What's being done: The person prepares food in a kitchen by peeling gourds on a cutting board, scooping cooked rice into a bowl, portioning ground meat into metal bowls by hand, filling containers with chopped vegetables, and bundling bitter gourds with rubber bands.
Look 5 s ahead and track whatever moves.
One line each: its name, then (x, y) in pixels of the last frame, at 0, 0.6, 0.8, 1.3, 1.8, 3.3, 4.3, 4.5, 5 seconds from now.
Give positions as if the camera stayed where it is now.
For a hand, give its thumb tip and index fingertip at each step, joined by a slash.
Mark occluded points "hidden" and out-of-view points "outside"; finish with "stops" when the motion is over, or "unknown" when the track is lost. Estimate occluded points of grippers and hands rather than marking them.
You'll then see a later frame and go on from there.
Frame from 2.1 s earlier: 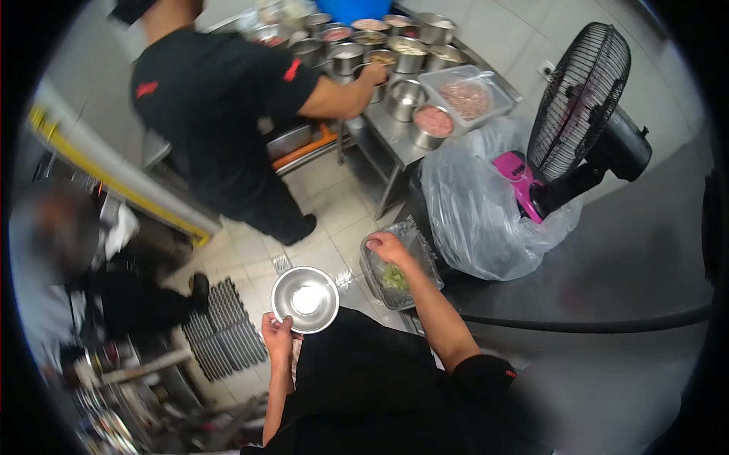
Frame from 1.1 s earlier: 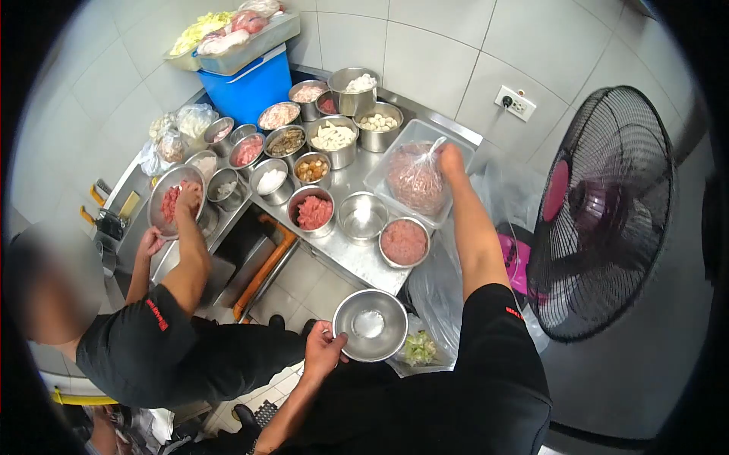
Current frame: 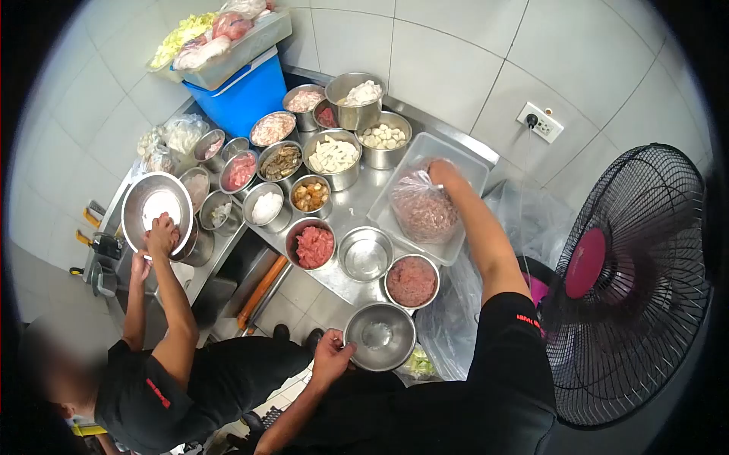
small steel bowl: (379, 337) (370, 338) (371, 336) (404, 290) (427, 199) (423, 213) (421, 222) stops
clear plastic bag of chopped meat: (424, 206) (429, 202) (428, 201) (425, 204) (436, 205) (437, 186) (428, 186) stops
left hand: (355, 344)/(346, 340) (346, 345)/(340, 342) (347, 344)/(340, 341) (380, 298)/(374, 294) (413, 204)/(400, 202) (403, 222)/(395, 218) (398, 234)/(392, 228) stops
right hand: (432, 175)/(430, 172) (445, 175)/(447, 176) (448, 176)/(452, 179) (448, 173)/(451, 174) (455, 174)/(454, 171) (445, 149)/(446, 150) (444, 178)/(444, 176) (438, 177)/(436, 171) (436, 174)/(436, 170)

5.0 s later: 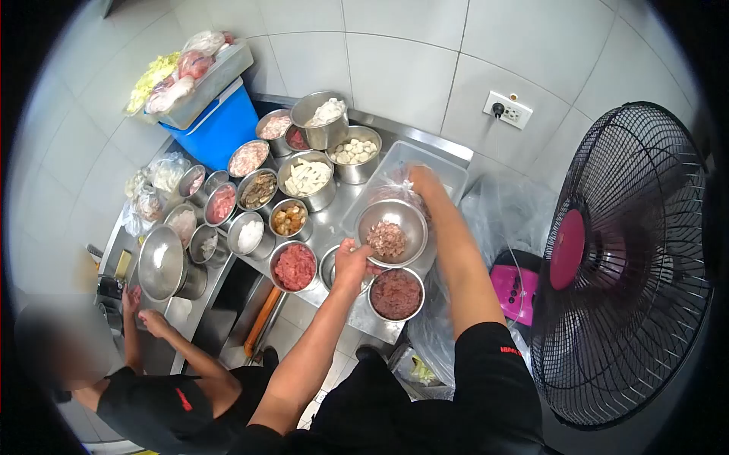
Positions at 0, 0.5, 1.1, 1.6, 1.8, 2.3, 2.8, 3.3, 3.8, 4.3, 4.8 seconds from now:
small steel bowl: (392, 232) (393, 234) (391, 235) (302, 200) (353, 226) (371, 243) (388, 258) (377, 255) (320, 259) (266, 249) (346, 297)
clear plastic bag of chopped meat: (398, 191) (403, 193) (401, 192) (405, 206) stops
portion of chopped meat: (386, 239) (386, 240) (384, 244) (299, 209) (351, 234) (371, 251) (375, 267) (375, 261) (320, 266) (267, 255) (345, 303)
left hand: (372, 250)/(365, 244) (372, 250)/(366, 246) (370, 250)/(362, 246) (295, 222)/(280, 205) (337, 245)/(323, 227) (357, 265)/(342, 242) (368, 278)/(356, 254) (359, 276)/(347, 251) (305, 282)/(290, 257) (259, 276)/(241, 257) (333, 320)/(316, 292)
right hand: (409, 180)/(410, 176) (421, 177)/(422, 175) (424, 177)/(425, 175) (439, 162)/(435, 167) (414, 162)/(408, 168) (375, 228)/(368, 221) (377, 262)/(376, 257) (383, 240)/(377, 235) (418, 193)/(420, 185) (427, 181)/(426, 180) (366, 299)/(358, 284)

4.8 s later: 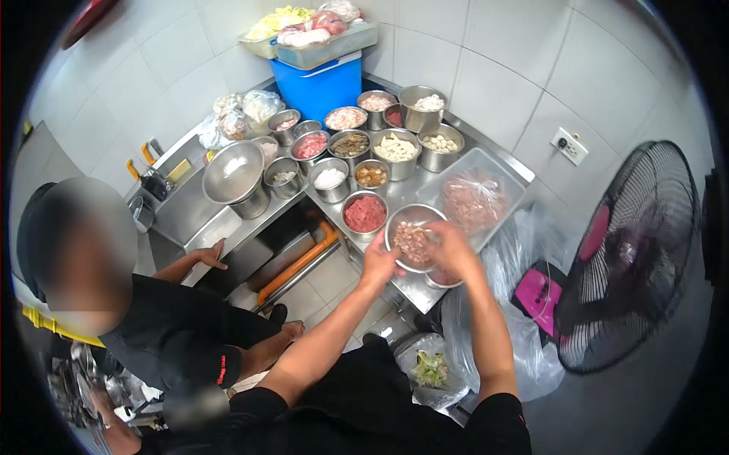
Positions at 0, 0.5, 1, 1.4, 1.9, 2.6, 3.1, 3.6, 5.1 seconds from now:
small steel bowl: (417, 238) (460, 340) (478, 414) (464, 432) (475, 404) (384, 220) (404, 223) (420, 243) outside
portion of chopped meat: (413, 242) (455, 343) (473, 416) (457, 430) (469, 404) (380, 228) (399, 228) (414, 246) outside
left hand: (399, 253)/(391, 228) (436, 350)/(446, 325) (461, 417)/(479, 396) (451, 430)/(471, 411) (457, 409)/(472, 388) (359, 215)/(347, 188) (380, 217)/(390, 205) (397, 236)/(408, 221) outside
right hand: (434, 243)/(432, 228) (470, 354)/(477, 335) (486, 441)/(496, 430) (471, 443)/(476, 436) (485, 410)/(490, 402) (475, 259)/(469, 270) (510, 201)/(506, 204) (505, 177)/(504, 178) unknown

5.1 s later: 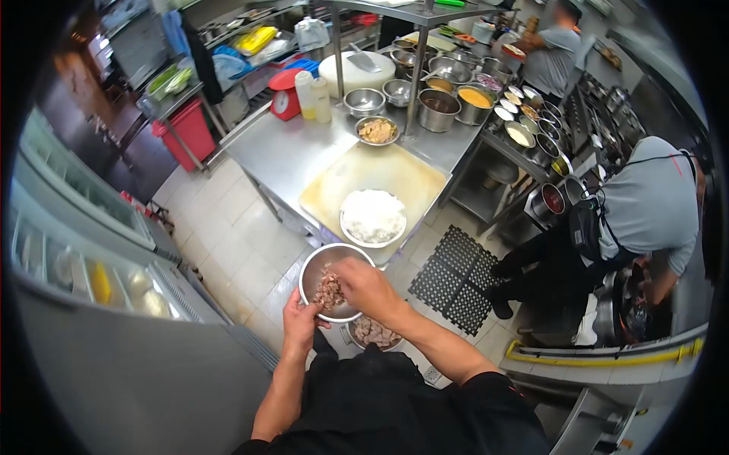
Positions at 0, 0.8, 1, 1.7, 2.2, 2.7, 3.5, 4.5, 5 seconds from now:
small steel bowl: (336, 282) (405, 173) (411, 182) (409, 180) (409, 180) (409, 180) (409, 180) (409, 180) hidden
small steel bowl: (398, 91) (398, 91) (398, 91) (394, 83) (283, 40) (250, 53) (303, 61) (319, 52) (331, 63)
portion of chopped meat: (328, 290) (393, 173) (400, 180) (386, 159) hidden hidden hidden hidden hidden
left hand: (318, 304)/(313, 282) (244, 181)/(251, 173) (213, 190)/(215, 186) (200, 173)/(200, 174) (214, 119)/(216, 121) (247, 57)/(248, 56) (297, 60)/(299, 59) (315, 49)/(317, 48) (325, 63)/(326, 62)
right hand: (343, 282)/(334, 265) (421, 177)/(429, 178) (427, 179)/(435, 182) (390, 91)/(393, 92) (276, 47)/(274, 44) (246, 60)/(244, 57) (298, 63)/(302, 64) (320, 45)/(323, 45) (342, 81)/(347, 80)

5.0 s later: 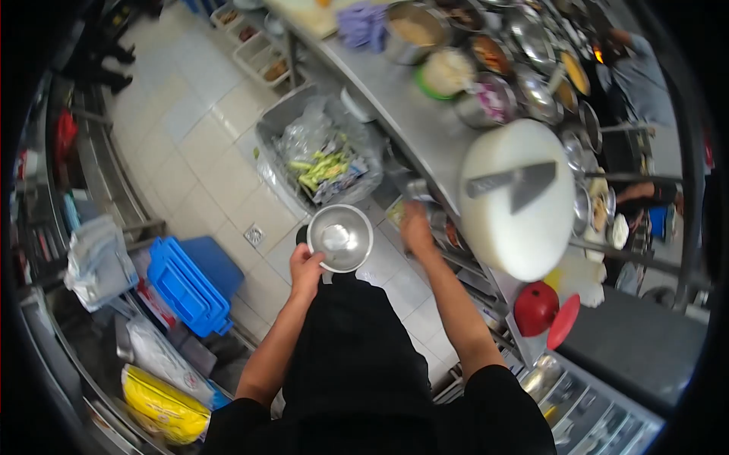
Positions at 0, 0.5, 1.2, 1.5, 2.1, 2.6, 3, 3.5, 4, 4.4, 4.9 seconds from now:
small steel bowl: (339, 238) (338, 201) (367, 172) (371, 172) (379, 186) (382, 188) (396, 202) (400, 200) (401, 195) stops
handful of chopped green onions: hidden hidden hidden (399, 156) (373, 184) (379, 188) (392, 202) (396, 200) (398, 196) (400, 195) hidden
left hand: (322, 254)/(317, 252) (325, 216)/(320, 216) (355, 182)/(348, 184) (357, 180)/(352, 181) (363, 193)/(358, 194) (366, 197)/(361, 197) (380, 209)/(375, 209) (385, 206)/(380, 206) (387, 203)/(380, 203) (387, 203)/(382, 202) (393, 202)/(389, 202)
right hand: (405, 216)/(404, 202) (399, 136)/(406, 124) (417, 157)/(421, 143) (403, 168)/(407, 153) (383, 191)/(382, 177) (392, 197)/(393, 184) (438, 184)/(447, 177) (439, 187)/(448, 181) (437, 191)/(448, 186) (443, 195)/(454, 192) (411, 199)/(419, 190)

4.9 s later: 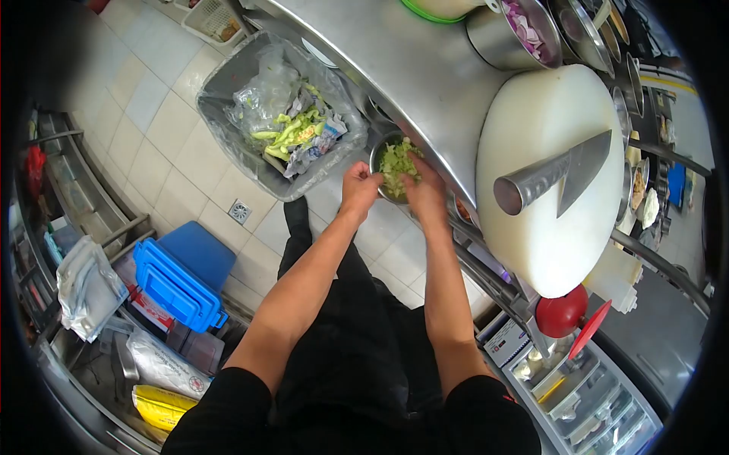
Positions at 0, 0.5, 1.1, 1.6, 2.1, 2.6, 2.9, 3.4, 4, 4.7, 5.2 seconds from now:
small steel bowl: (399, 168) (395, 165) (386, 228) (473, 362) (640, 353) (616, 253) hidden hidden hidden hidden hidden
handful of chopped lettuce: (398, 165) (397, 164) (386, 226) (472, 365) (639, 352) (615, 256) hidden hidden hidden hidden hidden
left hand: (382, 175)/(375, 177) (374, 173)/(368, 170) (351, 236)/(346, 230) (422, 367)/(425, 351) (537, 404)/(538, 341) (236, 255)/(229, 249) (204, 231)/(205, 221) (77, 181)/(87, 170) (68, 139)/(73, 141) unknown
right hand: (406, 172)/(417, 157) (446, 159)/(449, 150) (436, 243)/(432, 236) (526, 375)/(545, 371) (626, 370)/(623, 372) (609, 289)/(603, 286) (652, 352)/(647, 346) (198, 148)/(197, 79) unknown

